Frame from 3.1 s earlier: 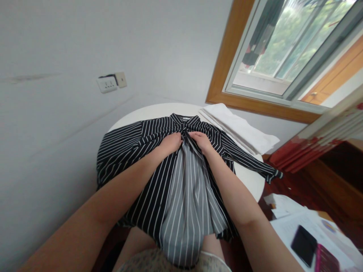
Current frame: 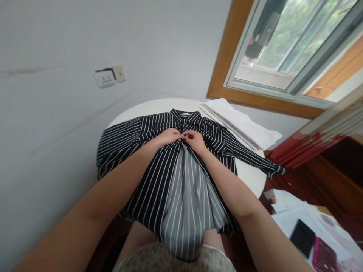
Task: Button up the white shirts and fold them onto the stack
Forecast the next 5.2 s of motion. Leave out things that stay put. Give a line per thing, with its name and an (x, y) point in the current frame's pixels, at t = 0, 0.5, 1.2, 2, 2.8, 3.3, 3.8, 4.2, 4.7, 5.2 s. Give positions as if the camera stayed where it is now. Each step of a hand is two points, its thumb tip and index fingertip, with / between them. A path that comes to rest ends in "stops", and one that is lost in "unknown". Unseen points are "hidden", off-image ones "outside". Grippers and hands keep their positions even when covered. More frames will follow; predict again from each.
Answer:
left hand: (184, 136)/(181, 140) (180, 136)/(181, 139) (181, 137)/(181, 141) (182, 134)/(180, 136) (179, 155)/(176, 152) (179, 153)/(173, 155) (190, 139)/(185, 148) (187, 143)/(185, 152) (191, 153)/(185, 157) (189, 153)/(187, 157)
right hand: (185, 137)/(181, 136) (184, 137)/(181, 135) (183, 135)/(184, 140) (184, 130)/(185, 137) (195, 156)/(194, 154) (197, 145)/(198, 150) (193, 143)/(191, 143) (191, 148)/(188, 147) (195, 149)/(192, 147) (195, 149)/(193, 148)

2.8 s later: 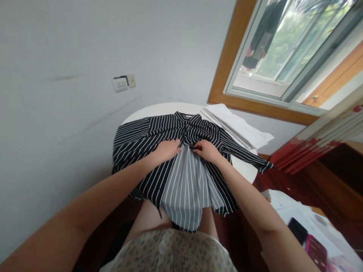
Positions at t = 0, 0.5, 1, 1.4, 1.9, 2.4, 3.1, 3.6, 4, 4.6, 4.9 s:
left hand: (181, 149)/(178, 147) (181, 148)/(176, 149) (191, 134)/(187, 143) (188, 139)/(186, 146) (191, 147)/(186, 151) (190, 147)/(187, 151) (190, 139)/(188, 144) stops
right hand: (195, 151)/(194, 149) (197, 140)/(198, 145) (193, 137)/(192, 138) (192, 143)/(189, 142) (195, 144)/(193, 142) (195, 144)/(193, 143) (191, 143)/(190, 141) stops

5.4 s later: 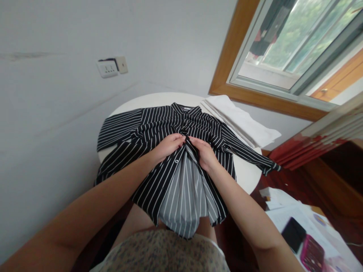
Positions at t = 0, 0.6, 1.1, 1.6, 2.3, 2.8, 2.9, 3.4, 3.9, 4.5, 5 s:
right hand: (191, 139)/(187, 137) (189, 141)/(187, 139) (188, 140)/(188, 140) (187, 142)/(187, 137) (191, 139)/(185, 138) (189, 142)/(185, 137) (189, 143)/(184, 137) (186, 145)/(180, 139) (187, 142)/(184, 139) (189, 140)/(190, 146) (191, 139)/(191, 147)

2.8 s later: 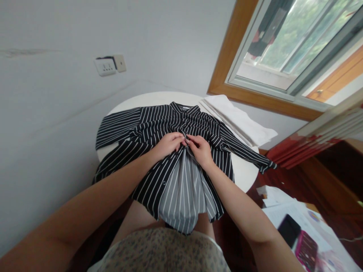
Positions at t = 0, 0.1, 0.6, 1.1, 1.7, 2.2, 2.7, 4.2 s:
left hand: (186, 137)/(185, 144) (186, 135)/(184, 145) (187, 134)/(182, 145) (186, 134)/(181, 143) (185, 139)/(182, 145) (188, 140)/(184, 145) (186, 139)/(185, 142) (175, 162)/(170, 165)
right hand: (187, 141)/(183, 136) (187, 142)/(183, 136) (185, 144)/(179, 138) (186, 141)/(183, 138) (187, 138)/(189, 144) (190, 138)/(189, 146) (189, 136)/(188, 145) (201, 162)/(199, 162)

